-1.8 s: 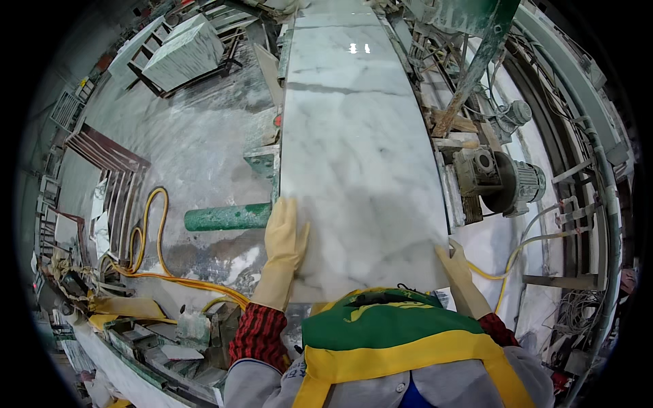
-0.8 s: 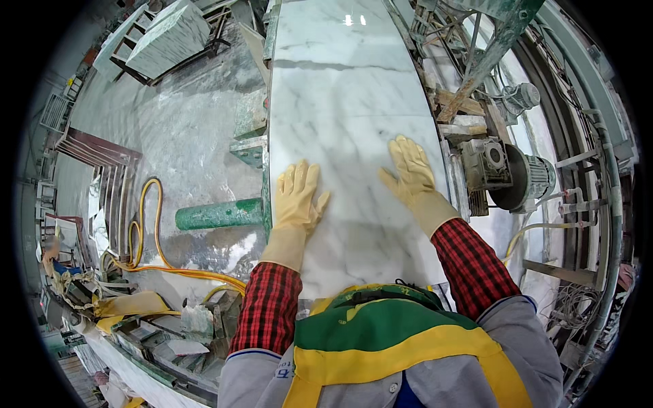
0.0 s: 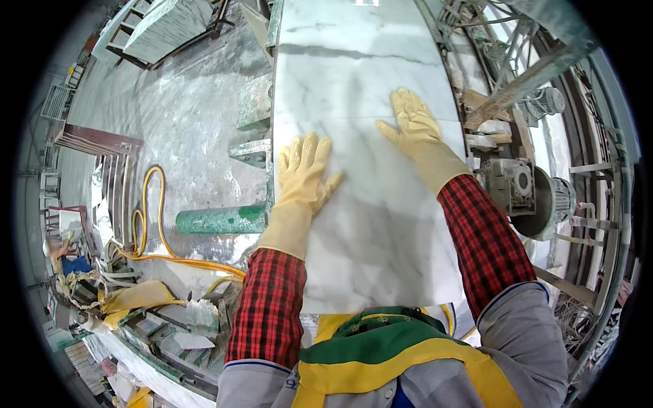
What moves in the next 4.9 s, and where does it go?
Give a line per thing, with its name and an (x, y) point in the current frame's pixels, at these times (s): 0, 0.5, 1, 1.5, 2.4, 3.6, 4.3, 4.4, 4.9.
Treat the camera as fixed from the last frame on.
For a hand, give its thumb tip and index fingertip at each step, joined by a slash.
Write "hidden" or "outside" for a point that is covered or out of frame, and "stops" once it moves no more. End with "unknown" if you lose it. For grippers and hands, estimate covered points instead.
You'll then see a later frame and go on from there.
white marble tile with grey veins: (369, 204) (365, 184) (364, 177) (365, 168) (363, 150) (362, 135) (362, 127) (362, 138) (364, 138)
left hand: (337, 175)/(324, 139) (334, 162)/(324, 128) (334, 156)/(323, 123) (333, 149)/(324, 118) (332, 138)/(324, 108) (330, 124)/(323, 96) (329, 115)/(323, 89) (329, 114)/(322, 88) (330, 106)/(323, 82)
right hand: (381, 126)/(394, 94) (380, 105)/(386, 78) (380, 101)/(385, 75) (379, 97)/(384, 73) unknown

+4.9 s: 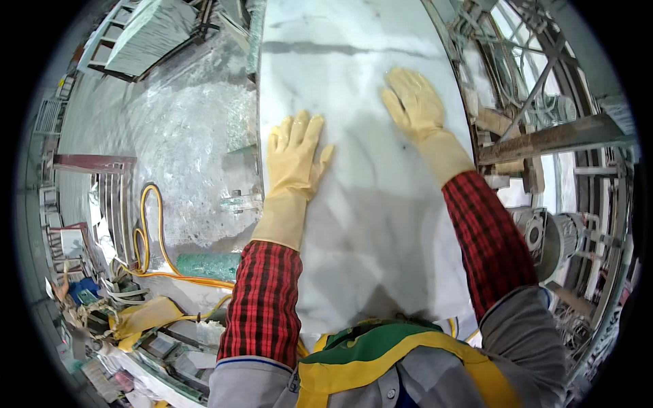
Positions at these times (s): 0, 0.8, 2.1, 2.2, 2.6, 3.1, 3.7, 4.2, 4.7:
white marble tile with grey veins: (369, 209) (368, 227) (369, 255) (363, 238) (372, 183) (323, 312) stops
left hand: (329, 147)/(319, 117) (336, 156)/(325, 132) outside outside outside outside outside outside outside
right hand: (385, 99)/(388, 76) (385, 196)/(392, 163) (391, 259)/(394, 229) (394, 253)/(396, 224) (414, 219)/(419, 193) (321, 317)/(309, 301) (314, 391)/(295, 387) outside outside

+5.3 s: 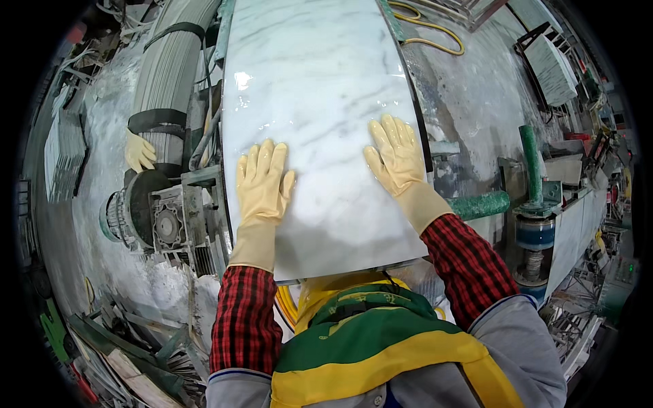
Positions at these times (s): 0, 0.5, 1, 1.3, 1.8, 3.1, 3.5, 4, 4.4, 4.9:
white marble tile with grey veins: (321, 168) (323, 174) (324, 176) (324, 179) (325, 183) (325, 194) (325, 197) (326, 201) (326, 204) (326, 209)
left hand: (288, 172)/(281, 143) (285, 174)/(279, 147) (285, 176)/(280, 150) (285, 178)/(280, 151) (287, 181)/(281, 154) (286, 188)/(282, 163) (286, 192)/(281, 167) (287, 196)/(282, 172) (288, 199)/(282, 175) (287, 203)/(282, 178)
right hand: (371, 149)/(375, 123) (369, 152)/(375, 126) (370, 157)/(376, 130) (370, 158)/(377, 131) (372, 162)/(378, 135) (372, 172)/(378, 146) (372, 176)/(378, 149) (373, 180)/(379, 153) (373, 183)/(379, 157) (373, 187)/(380, 160)

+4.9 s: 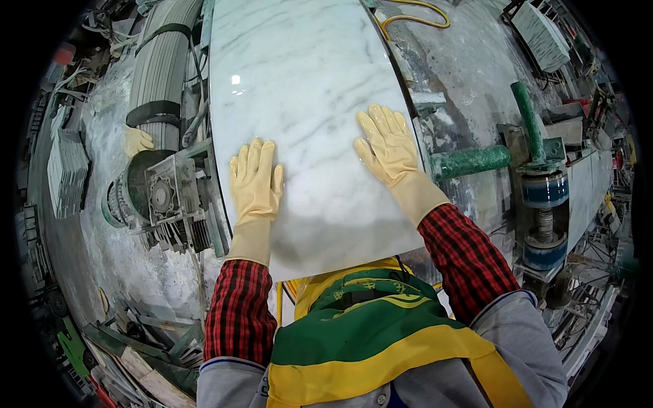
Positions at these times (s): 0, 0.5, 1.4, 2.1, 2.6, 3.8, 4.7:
white marble tile with grey veins: (314, 168) (318, 173) (321, 178) (322, 176) (324, 174) (524, 246) (537, 223)
left hand: (276, 167)/(269, 143) (279, 172)/(270, 148) (288, 180)/(273, 153) (280, 133)/(263, 97) (282, 105)/(263, 89) (509, 189)/(491, 182) (524, 179)/(517, 166)
right hand: (360, 142)/(363, 115) (361, 146)/(364, 119) (425, 234)/(441, 218) (376, 249)/(388, 262) (372, 246)/(361, 249) (543, 281)/(538, 279) (536, 272)/(528, 268)

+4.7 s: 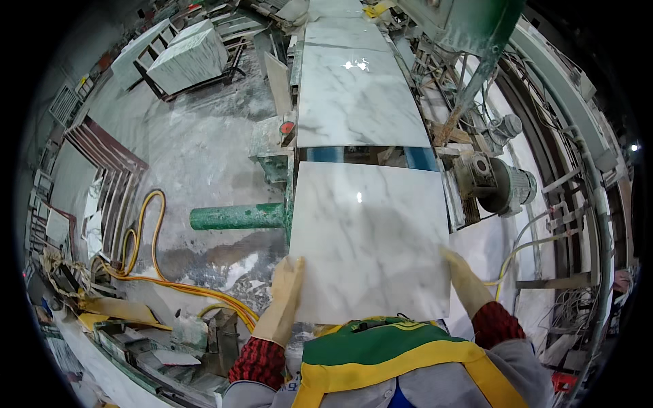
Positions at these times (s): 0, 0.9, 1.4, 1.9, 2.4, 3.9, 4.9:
white marble tile with grey veins: (370, 238) (372, 210) (376, 200) (367, 180) (367, 172) (368, 160) (367, 155)
left hand: (304, 264)/(290, 256) (296, 236)/(287, 236) (312, 217)/(315, 193) (333, 186)/(333, 169) (332, 183)/(334, 166) (331, 174)/(333, 157) (330, 168)/(331, 152)
right hand: (438, 247)/(429, 248) (431, 238)/(434, 242) (432, 229)/(443, 217) (387, 172)/(395, 148) (384, 155)/(391, 134) (380, 147)/(388, 128) (380, 141)/(387, 122)

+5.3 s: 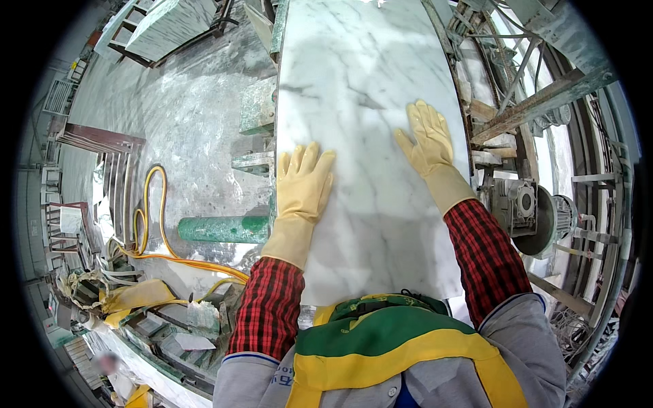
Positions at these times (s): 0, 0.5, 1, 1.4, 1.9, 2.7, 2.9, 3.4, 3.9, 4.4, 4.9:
white marble tile with grey veins: (373, 192) (367, 195) (352, 213) (350, 247) (370, 186) (352, 233) stops
left hand: (328, 175)/(331, 153) (329, 165)/(330, 144) (333, 157)/(332, 136) (331, 246)/(327, 227) outside outside outside outside outside stops
right hand: (399, 131)/(412, 105) (399, 188)/(410, 160) (399, 216)/(411, 184) (400, 188)/(411, 157) (406, 168)/(410, 144) (294, 380)/(279, 377) (274, 407)/(258, 407) (243, 404)/(229, 401) (243, 407)/(229, 402) outside/(231, 405) (241, 406)/(229, 402)

